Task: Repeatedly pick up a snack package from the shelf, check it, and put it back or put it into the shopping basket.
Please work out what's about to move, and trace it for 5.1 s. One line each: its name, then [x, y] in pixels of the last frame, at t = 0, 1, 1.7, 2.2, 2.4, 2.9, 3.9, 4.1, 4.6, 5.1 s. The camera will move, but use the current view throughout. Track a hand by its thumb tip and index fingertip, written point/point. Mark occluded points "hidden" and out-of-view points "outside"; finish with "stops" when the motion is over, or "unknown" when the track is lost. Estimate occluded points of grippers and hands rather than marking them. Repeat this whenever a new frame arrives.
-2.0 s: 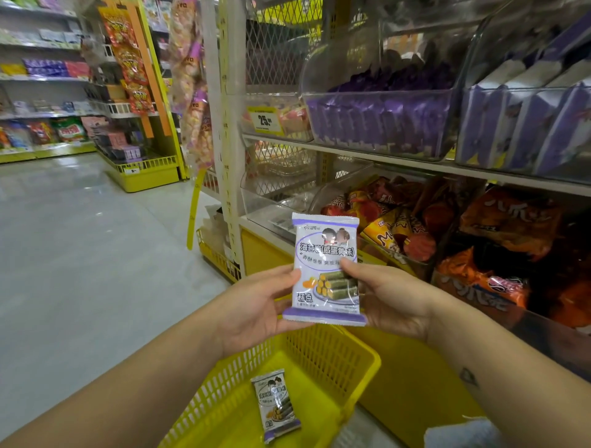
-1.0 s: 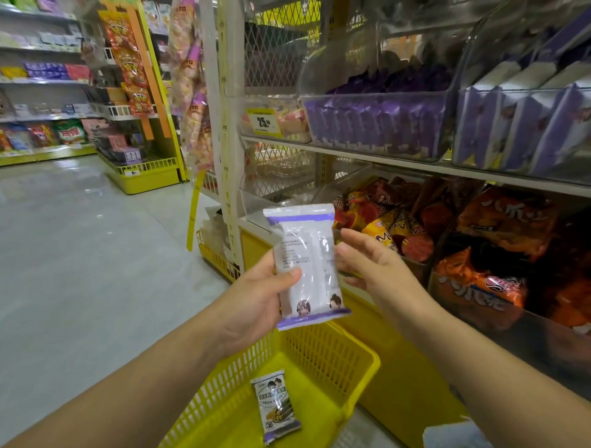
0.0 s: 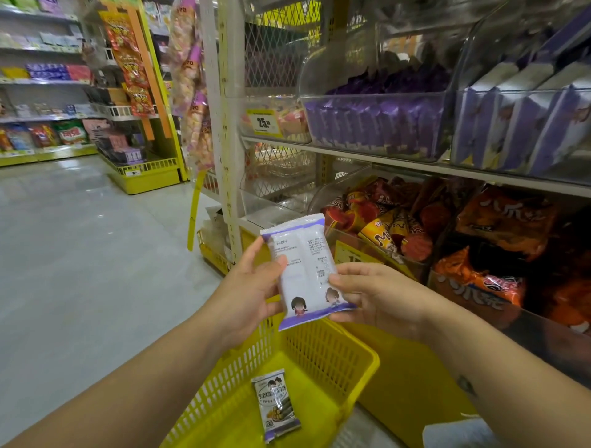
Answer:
white and purple seaweed roll packet: [307, 271] [325, 255] [313, 265] [306, 280] [308, 282] [320, 261] outside outside [580, 120] outside
left hand: [290, 259]/[273, 230] [336, 300]/[321, 245] [308, 285]/[312, 262] [289, 268]/[301, 286] [283, 252]/[300, 286] [312, 259]/[322, 245] outside [583, 111]/[579, 86] [560, 130]/[575, 82] [582, 138]/outside
right hand: [324, 278]/[314, 278] [325, 261]/[331, 266] [311, 271]/[312, 274] [304, 287]/[304, 287] [305, 288]/[307, 287] [345, 291]/[340, 243] outside outside [573, 93]/outside outside

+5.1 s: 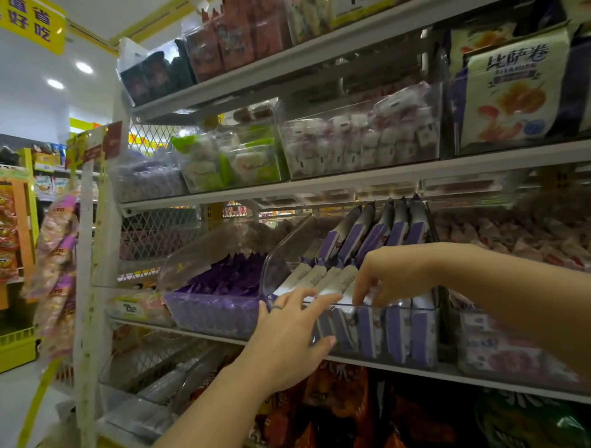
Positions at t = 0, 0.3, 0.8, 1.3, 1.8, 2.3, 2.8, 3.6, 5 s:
white and purple seaweed roll packet: [370, 319] [366, 318] [326, 220] [131, 422] outside outside outside outside outside
left hand: [334, 331]/[339, 287] [335, 336]/[337, 298] [310, 301]/[318, 281] [157, 405]/[174, 381] outside outside outside outside outside
right hand: [367, 303]/[346, 306] [355, 294]/[349, 299] [326, 189]/[322, 192] [198, 389]/[184, 389] outside outside outside outside outside

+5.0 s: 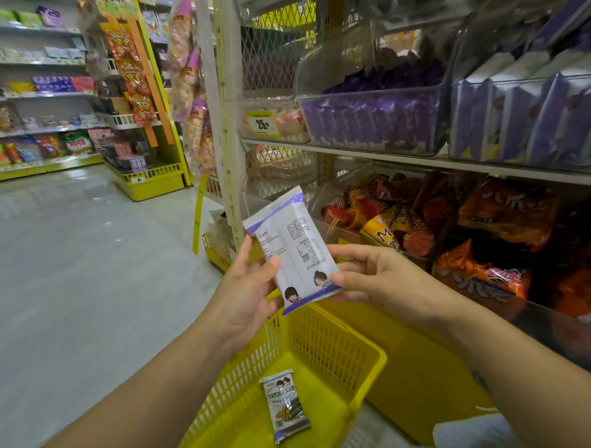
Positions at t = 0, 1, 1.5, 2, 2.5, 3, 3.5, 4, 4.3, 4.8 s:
white and purple seaweed roll packet: [293, 250] [310, 260] [299, 265] [302, 264] [298, 270] [304, 272] [480, 141] outside outside outside
left hand: [281, 258]/[264, 225] [289, 252]/[300, 244] [286, 263]/[298, 252] [312, 292]/[291, 241] [272, 256]/[296, 254] [323, 254]/[327, 253] [443, 132]/[474, 126] outside outside outside
right hand: [333, 280]/[316, 250] [311, 317]/[309, 257] [309, 282]/[302, 264] [312, 278]/[298, 250] [306, 285]/[289, 257] [308, 299]/[292, 267] [525, 183]/[534, 99] outside outside outside

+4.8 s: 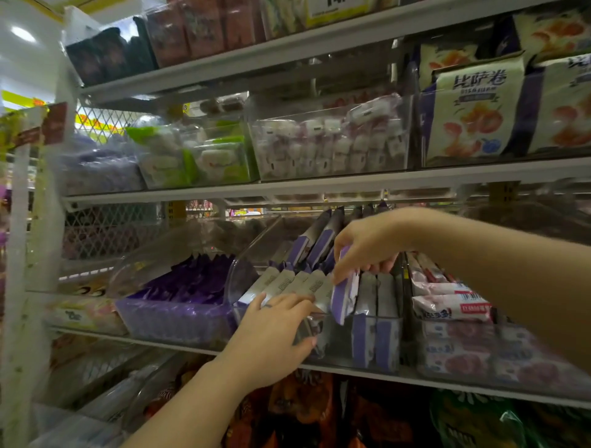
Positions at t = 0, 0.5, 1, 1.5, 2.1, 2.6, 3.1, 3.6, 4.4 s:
white and purple seaweed roll packet: [344, 288] [337, 286] [335, 322] [335, 322] [335, 322] [335, 322] hidden hidden hidden
white and purple seaweed roll packet: [365, 321] [365, 321] [363, 329] [353, 297] [230, 293] outside outside outside outside
left hand: [320, 333]/[323, 304] [320, 333]/[322, 306] [333, 319]/[341, 283] [326, 326]/[339, 308] [195, 271]/[239, 280] outside outside outside outside
right hand: [328, 277]/[339, 268] [320, 280]/[323, 247] [357, 305]/[338, 312] [339, 263]/[329, 271] [255, 267]/[240, 279] outside outside outside outside

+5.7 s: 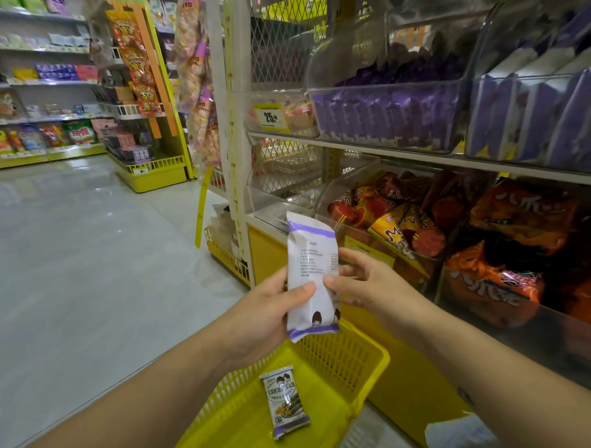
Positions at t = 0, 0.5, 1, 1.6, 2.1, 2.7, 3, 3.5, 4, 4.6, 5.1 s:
white and purple seaweed roll packet: [312, 276] [314, 268] [302, 255] [299, 257] [317, 269] [309, 280] [307, 286] [297, 285] [403, 259] outside outside
left hand: [317, 289]/[325, 260] [302, 276]/[296, 230] [289, 265]/[271, 226] [286, 263]/[269, 227] [325, 295]/[311, 241] [291, 280]/[310, 259] [281, 268]/[297, 266] [314, 277]/[321, 270] [411, 262]/[413, 214] outside outside
right hand: [320, 279]/[323, 248] [317, 273]/[331, 204] [329, 297]/[318, 236] [326, 302]/[314, 243] [314, 291]/[309, 249] [308, 294]/[299, 254] [306, 298]/[291, 258] [304, 294]/[289, 276] [419, 263]/[415, 218] unknown

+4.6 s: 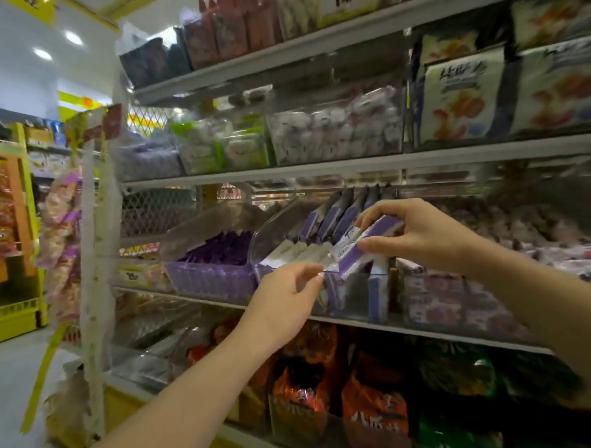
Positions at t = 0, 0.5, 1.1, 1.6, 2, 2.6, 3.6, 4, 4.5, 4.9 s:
white and purple seaweed roll packet: [362, 245] [357, 252] [358, 269] [354, 284] [354, 284] [354, 284] [354, 284] hidden hidden hidden
white and purple seaweed roll packet: [379, 291] [379, 291] [379, 291] [379, 291] [376, 290] [359, 224] [153, 414] outside outside outside
left hand: [319, 271]/[328, 265] [343, 280]/[349, 272] [341, 287]/[344, 269] [354, 277]/[358, 244] [345, 280]/[354, 266] [341, 282]/[354, 267] [151, 420]/[156, 392] [130, 419]/[146, 409] [130, 427]/[152, 420] [110, 415]/[137, 406]
right hand: [354, 243]/[358, 236] [340, 244]/[347, 240] [346, 265]/[346, 251] [362, 265]/[365, 269] [370, 269]/[371, 277] [354, 195]/[346, 206] [157, 405]/[157, 396] [158, 411]/[149, 414] [178, 404]/[154, 417] outside

